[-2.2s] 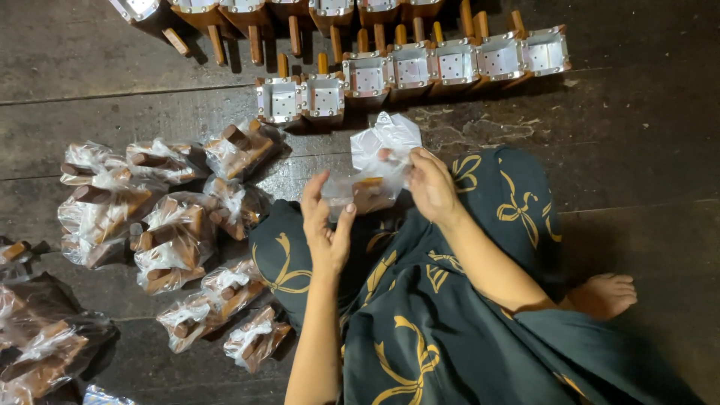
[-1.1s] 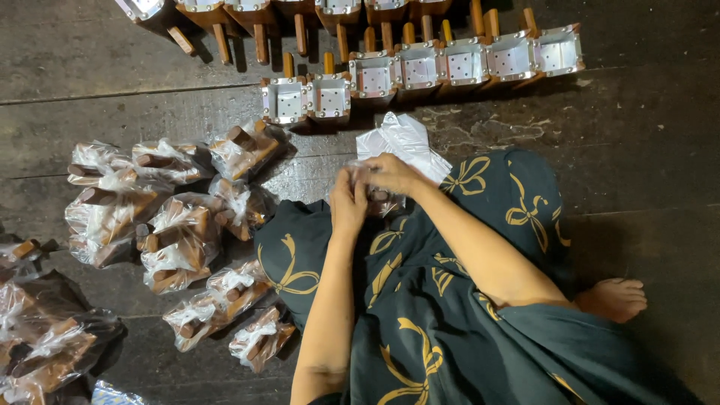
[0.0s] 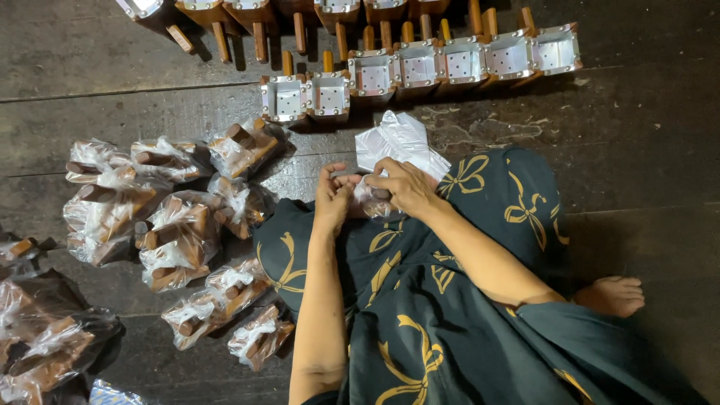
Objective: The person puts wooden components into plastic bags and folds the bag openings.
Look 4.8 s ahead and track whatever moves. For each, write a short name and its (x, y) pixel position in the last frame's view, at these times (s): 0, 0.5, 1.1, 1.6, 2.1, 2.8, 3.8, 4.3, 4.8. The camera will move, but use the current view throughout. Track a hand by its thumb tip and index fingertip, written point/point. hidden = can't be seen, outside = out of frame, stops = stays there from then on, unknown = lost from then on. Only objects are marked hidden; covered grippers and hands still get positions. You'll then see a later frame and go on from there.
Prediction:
wooden component in clear plastic bag: (371, 196) (372, 197) (365, 192) (370, 193) (373, 194) (370, 193) (373, 192) (372, 191) (353, 196)
left hand: (350, 187)/(345, 168) (351, 188)/(351, 177) (336, 194)/(336, 195) (365, 191)/(358, 181) (363, 183)/(350, 154) (355, 185)/(351, 165) (360, 184)/(361, 164) (352, 191)/(350, 168) (358, 202)/(350, 188)
right hand: (387, 187)/(366, 183) (380, 183)/(370, 178) (398, 181)/(395, 179) (372, 168)/(377, 159) (369, 161)/(368, 165) (374, 177)/(364, 178) (367, 176)/(367, 173) (391, 174)/(388, 166) (421, 167)/(420, 162)

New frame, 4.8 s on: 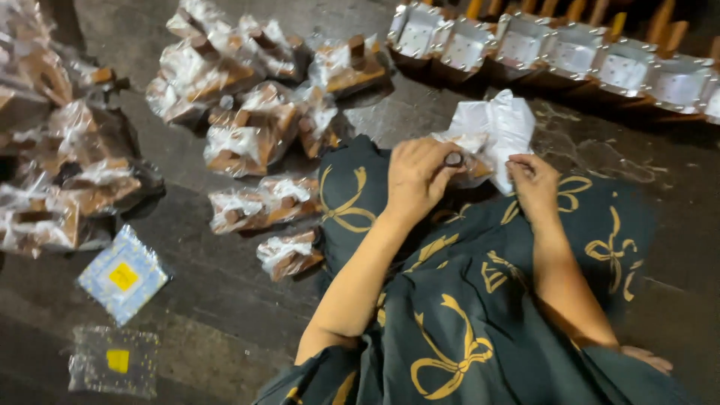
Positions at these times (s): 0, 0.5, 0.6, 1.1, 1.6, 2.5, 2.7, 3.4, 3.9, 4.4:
wooden component in clear plastic bag: (464, 160) (205, 269) (199, 285) (251, 282) (270, 283) stops
empty clear plastic bag: (501, 133) (494, 137) (495, 137) (487, 137) (505, 160) (477, 186) (482, 191) (488, 191) (490, 192) (488, 177)
left hand: (456, 169)/(457, 151) (190, 271)/(172, 269) (189, 286)/(173, 285) (247, 287)/(216, 282) (384, 219)/(367, 194) (457, 180)/(463, 164) (461, 185)/(468, 171) (490, 197)/(489, 170) (501, 203)/(495, 171) (450, 169)/(458, 158)
right hand: (511, 163)/(511, 158) (524, 162)/(518, 152) (519, 161)/(530, 146) (505, 160)/(509, 156) (540, 154)/(555, 139) (487, 182)/(492, 166) (488, 188)/(498, 179) (497, 190)/(502, 179) (486, 190)/(502, 172) (535, 171)/(536, 154)

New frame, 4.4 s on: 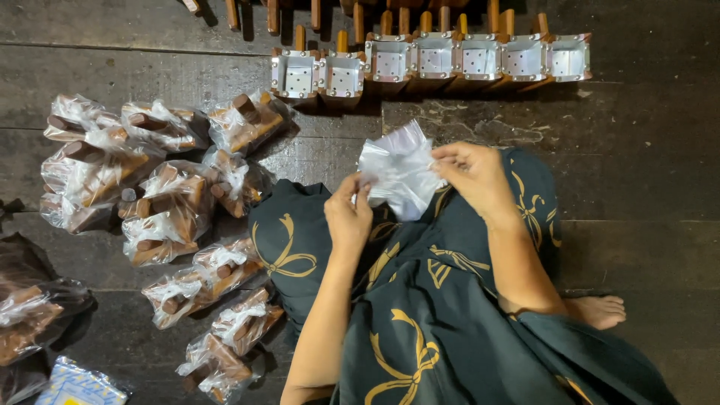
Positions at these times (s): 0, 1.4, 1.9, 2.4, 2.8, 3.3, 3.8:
empty clear plastic bag: (402, 183) (448, 193) (426, 176) (426, 177) (426, 178) (378, 175) (379, 183)
left hand: (367, 187)/(370, 176) (355, 168)/(411, 160) (297, 199)/(368, 171) (328, 185)/(377, 173) (381, 191)/(384, 188) (396, 192)/(382, 187) (308, 183)/(301, 181)
right hand: (435, 167)/(431, 152) (508, 147)/(492, 156) (532, 139)/(515, 139) (506, 143)/(489, 143) (504, 138)/(487, 135) (391, 195)/(397, 188) (441, 171)/(447, 174)

